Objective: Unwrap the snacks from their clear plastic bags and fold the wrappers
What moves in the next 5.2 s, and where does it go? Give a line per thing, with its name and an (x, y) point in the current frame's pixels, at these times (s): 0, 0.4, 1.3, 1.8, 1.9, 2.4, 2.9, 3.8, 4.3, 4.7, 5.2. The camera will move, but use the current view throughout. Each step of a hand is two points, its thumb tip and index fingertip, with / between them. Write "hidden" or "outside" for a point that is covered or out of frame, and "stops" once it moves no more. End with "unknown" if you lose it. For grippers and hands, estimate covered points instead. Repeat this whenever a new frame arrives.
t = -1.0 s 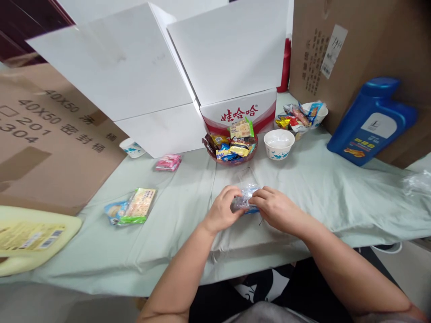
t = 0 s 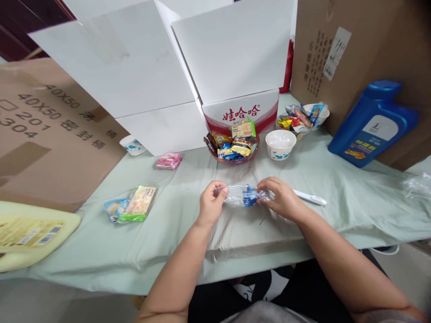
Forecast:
blue snack packets: (251, 196) (249, 197) (250, 196) (252, 197) (250, 199) (219, 180) (234, 130) (232, 134) stops
clear plastic wrap: (242, 195) (248, 195) (245, 217) (248, 223) (248, 223) (238, 215) (238, 211) (243, 217) (240, 216) (245, 221) (241, 218)
left hand: (226, 188)/(224, 188) (234, 193)/(236, 183) (245, 239)/(248, 243) (245, 208)/(253, 191) (246, 208)/(251, 188) (221, 187)/(219, 171) (230, 133)/(228, 123) (230, 215)/(233, 205) (218, 255)/(229, 252) (209, 236)/(210, 233) (214, 211)/(209, 205)
right hand: (260, 198)/(258, 193) (268, 189)/(263, 184) (271, 211)/(276, 214) (256, 207)/(249, 186) (257, 204)/(247, 190) (254, 208)/(254, 199) (254, 210)/(252, 200) (259, 213)/(256, 197) (285, 252)/(263, 223) (284, 222)/(281, 226) (274, 200)/(270, 195)

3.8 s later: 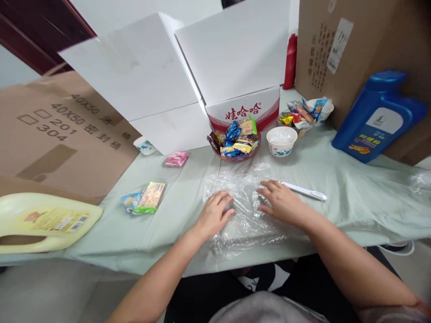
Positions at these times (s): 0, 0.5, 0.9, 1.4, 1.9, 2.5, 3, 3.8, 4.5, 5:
white utility knife: (304, 191) (304, 191) (304, 191) (304, 191) (304, 191) (304, 191) (323, 198) (306, 189) stops
left hand: (232, 209)/(235, 200) (220, 245)/(230, 242) (211, 227)/(212, 225) (216, 205)/(212, 200) (209, 197)/(208, 200) (219, 196)/(222, 193) (255, 224)/(257, 204) (217, 237)/(216, 222) (206, 226)/(209, 225) (209, 204)/(210, 204)
right hand: (259, 207)/(256, 193) (283, 244)/(262, 217) (280, 215)/(278, 219) (274, 195)/(270, 191) (272, 190)/(274, 194) (271, 190)/(273, 192) (281, 179)/(283, 180) (264, 214)/(263, 207) (283, 211)/(279, 215) (274, 193)/(274, 193)

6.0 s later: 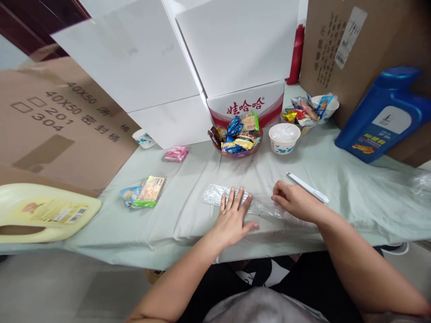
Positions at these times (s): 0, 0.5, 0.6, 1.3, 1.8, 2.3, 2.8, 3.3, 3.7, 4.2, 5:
clear plastic wrap: (251, 204) (251, 205) (250, 204) (249, 204) (249, 202) (245, 199) (248, 211) (245, 202) (247, 200) (245, 202) (283, 134)
left hand: (258, 224)/(252, 197) (264, 252)/(272, 223) (264, 250)/(269, 219) (259, 239)/(262, 222) (241, 225)/(248, 223) (238, 208)/(246, 206) (249, 207)/(251, 204) (233, 203)/(242, 187) (244, 206)/(246, 199) (246, 207)/(247, 200) (295, 142)/(284, 144)
right hand: (273, 196)/(272, 196) (263, 195)/(254, 207) (257, 190)/(250, 198) (250, 190)/(247, 183) (252, 196)/(247, 188) (248, 234)/(244, 215) (255, 232)/(253, 234) (254, 195)/(250, 195) (250, 191)/(253, 192) (251, 202)/(249, 204) (252, 196)/(252, 195)

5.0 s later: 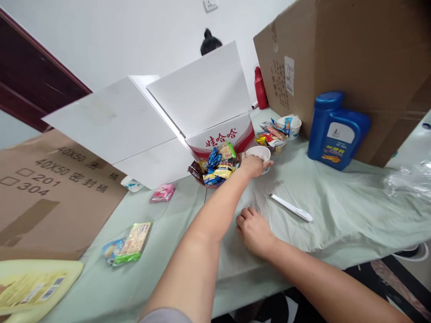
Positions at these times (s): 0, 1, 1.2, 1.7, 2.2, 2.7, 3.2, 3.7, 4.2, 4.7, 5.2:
pink wafer packets: (163, 193) (170, 193) (171, 194) (220, 220) (230, 227) (237, 225) (243, 224) (249, 218) (237, 228) (241, 227) (240, 226)
clear plastic wrap: (163, 193) (170, 193) (171, 194) (221, 217) (230, 224) (237, 223) (242, 223) (249, 216) (234, 224) (233, 221) (230, 222)
white utility knife: (291, 207) (291, 207) (291, 207) (274, 199) (279, 209) (289, 233) stops
left hand: (270, 162)/(262, 165) (177, 195)/(169, 192) (178, 196)/(170, 192) (201, 221)/(210, 215) (225, 228)/(225, 221) (224, 230)/(224, 226) (217, 227)/(221, 228) (238, 235)/(232, 219) (211, 226)/(212, 228) (205, 226)/(202, 227) (212, 232)/(214, 226)
right hand: (238, 227)/(239, 225) (235, 230)/(237, 228) (236, 235)/(238, 229) (281, 202)/(281, 197) (240, 225)/(236, 225) (250, 210)/(250, 195) (254, 200)/(249, 195) (234, 237)/(231, 236) (255, 203)/(255, 203) (259, 196)/(257, 196) (248, 214)/(244, 213)

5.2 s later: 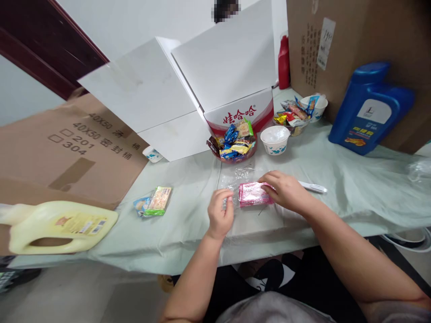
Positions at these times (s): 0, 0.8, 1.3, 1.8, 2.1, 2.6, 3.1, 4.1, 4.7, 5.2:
pink wafer packets: (255, 194) (254, 192) (252, 194) (252, 194) (258, 194) (220, 179) (240, 138) (237, 140) stops
clear plastic wrap: (246, 188) (251, 187) (250, 195) (250, 210) (256, 212) (250, 205) (248, 206) (246, 203) (239, 196) (240, 194)
left hand: (229, 196)/(231, 191) (228, 197)/(229, 199) (231, 218)/(237, 222) (244, 233)/(248, 236) (258, 210)/(260, 181) (227, 185)/(223, 163) (241, 142)/(238, 131) (218, 225)/(217, 227) (205, 197)/(202, 196) (208, 191)/(207, 189)
right hand: (264, 184)/(259, 184) (270, 186)/(269, 188) (281, 215)/(267, 217) (278, 240)/(275, 238) (277, 189)/(276, 184) (273, 205)/(272, 182) (271, 201)/(269, 182) unknown

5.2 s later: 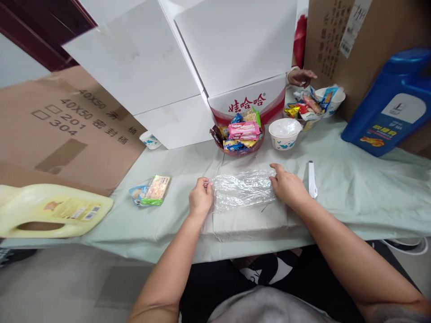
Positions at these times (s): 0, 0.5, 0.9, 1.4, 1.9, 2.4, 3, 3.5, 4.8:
clear plastic wrap: (242, 189) (241, 187) (241, 188) (240, 189) (239, 189) (239, 191) (242, 198) (241, 195) (255, 196)
left hand: (209, 183)/(208, 181) (211, 180)/(208, 181) (211, 177)/(210, 171) (246, 198)/(250, 184) (218, 198)/(217, 183) (210, 217)/(216, 211) (203, 204)/(207, 202) (205, 196)/(207, 193) (262, 239)/(263, 208)
right hand: (272, 177)/(271, 166) (269, 176)/(267, 168) (268, 180)/(265, 173) (271, 175)/(270, 167) (257, 197)/(259, 175) (273, 203)/(270, 202) (280, 189)/(276, 190) (277, 184)/(275, 184) (258, 180)/(252, 179)

